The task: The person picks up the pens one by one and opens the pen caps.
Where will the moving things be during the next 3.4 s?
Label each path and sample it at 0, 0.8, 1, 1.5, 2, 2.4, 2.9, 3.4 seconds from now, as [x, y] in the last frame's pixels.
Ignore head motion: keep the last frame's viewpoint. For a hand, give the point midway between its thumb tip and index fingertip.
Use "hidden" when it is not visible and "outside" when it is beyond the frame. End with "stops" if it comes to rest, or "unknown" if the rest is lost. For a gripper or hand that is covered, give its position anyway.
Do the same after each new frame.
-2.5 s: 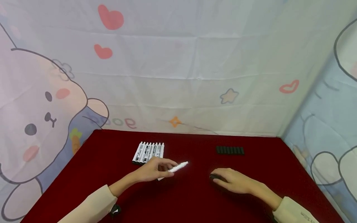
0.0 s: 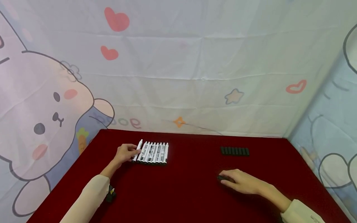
black pen cap: [222, 178] [224, 177] [226, 175] [233, 166] [242, 157] [250, 149] [252, 150] hidden
left hand: [141, 147] [144, 147] [149, 147] [161, 153] [172, 164] [178, 170] [184, 176] unknown
right hand: [216, 177] [219, 176] [220, 174] [227, 164] [236, 156] [244, 146] [246, 147] unknown

